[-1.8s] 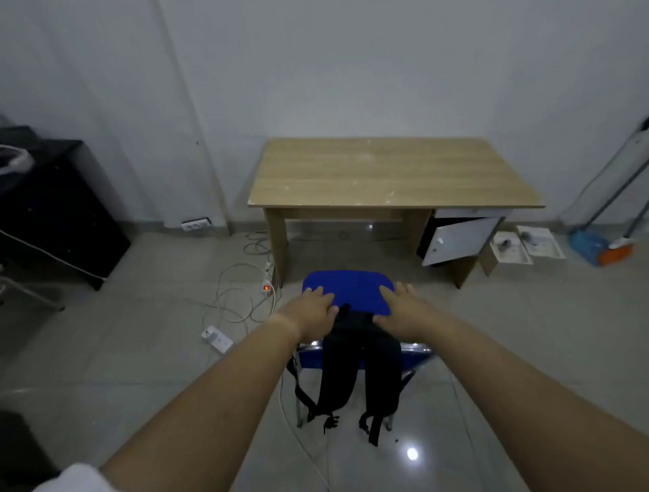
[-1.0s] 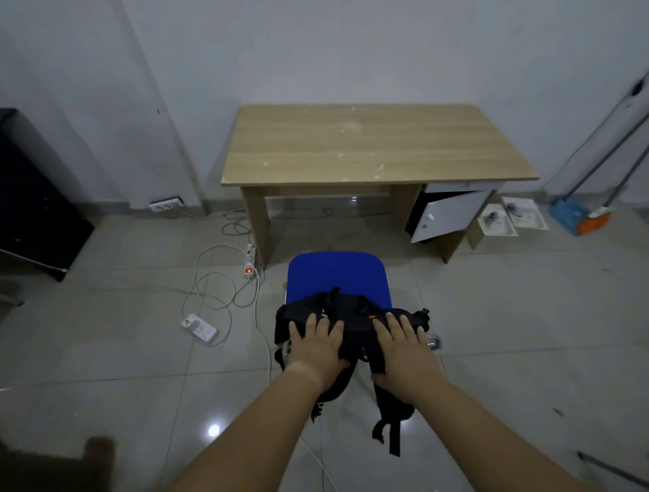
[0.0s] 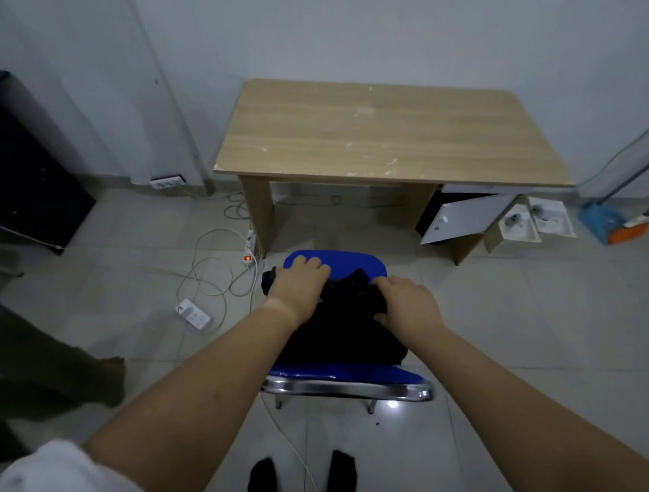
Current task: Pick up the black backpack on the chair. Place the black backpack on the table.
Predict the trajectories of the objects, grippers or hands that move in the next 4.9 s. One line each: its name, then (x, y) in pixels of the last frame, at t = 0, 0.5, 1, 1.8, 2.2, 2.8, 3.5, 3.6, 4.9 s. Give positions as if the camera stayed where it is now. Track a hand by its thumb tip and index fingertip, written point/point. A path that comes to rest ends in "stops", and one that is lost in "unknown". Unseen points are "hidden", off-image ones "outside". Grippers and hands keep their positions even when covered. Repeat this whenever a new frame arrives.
black backpack: (340, 320) (345, 314) (356, 328) (170, 243) (218, 279) (204, 185) (218, 18) (226, 6) (268, 99)
left hand: (318, 296)/(320, 275) (343, 308)/(329, 291) (311, 332)/(319, 326) (196, 206)/(197, 222) (212, 276)/(233, 270) (213, 106)/(231, 85) outside outside (257, 117)/(250, 100)
right hand: (376, 312)/(375, 287) (371, 314)/(387, 283) (406, 346)/(398, 335) (248, 235)/(216, 204) (278, 281)/(245, 256) (252, 172)/(263, 195) outside outside (291, 119)/(307, 112)

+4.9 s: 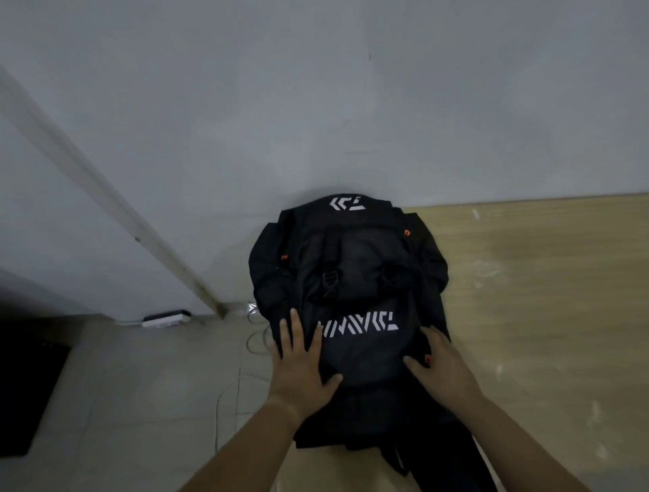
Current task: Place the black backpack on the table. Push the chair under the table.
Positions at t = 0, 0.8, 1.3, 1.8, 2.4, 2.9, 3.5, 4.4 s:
black backpack: (353, 320) (358, 282) (357, 288) (358, 294) (356, 291) (359, 283) stops
left hand: (343, 372)/(318, 320) (359, 293)/(338, 251) (369, 341)/(353, 299) (379, 387)/(367, 337) (380, 380)/(364, 336) outside/(329, 434) outside unknown
right hand: (404, 362)/(423, 328) (360, 292)/(381, 259) (371, 341)/(387, 297) (380, 407)/(388, 349) (381, 398)/(385, 353) outside/(416, 430) outside unknown

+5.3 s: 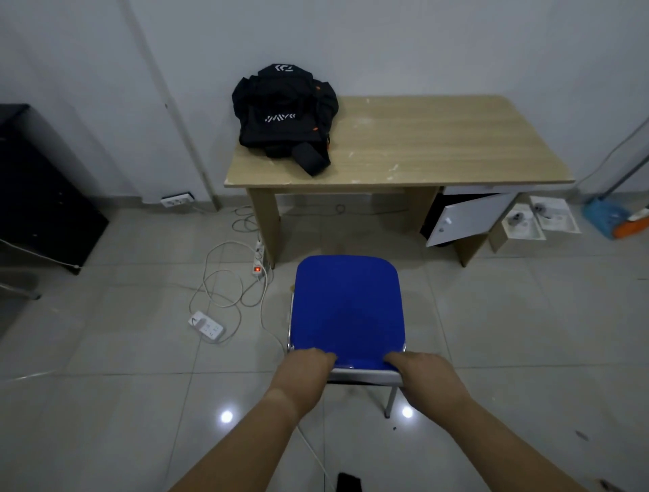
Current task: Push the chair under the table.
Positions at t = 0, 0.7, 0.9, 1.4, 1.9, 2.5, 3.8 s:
blue chair with metal frame: (348, 320) (350, 307) (350, 292) (346, 253) (343, 225) (345, 205) (348, 177)
left hand: (316, 371)/(327, 366) (326, 340)/(343, 331) (321, 318)/(338, 312) (326, 261)/(336, 258) (326, 217)/(334, 213) (328, 189)/(336, 186) (319, 194)/(322, 163)
right hand: (407, 379)/(389, 367) (420, 360)/(399, 348) (405, 322)/(385, 313) (390, 266)/(377, 261) (378, 222)/(368, 216) (383, 189)/(367, 184) (377, 196)/(379, 159)

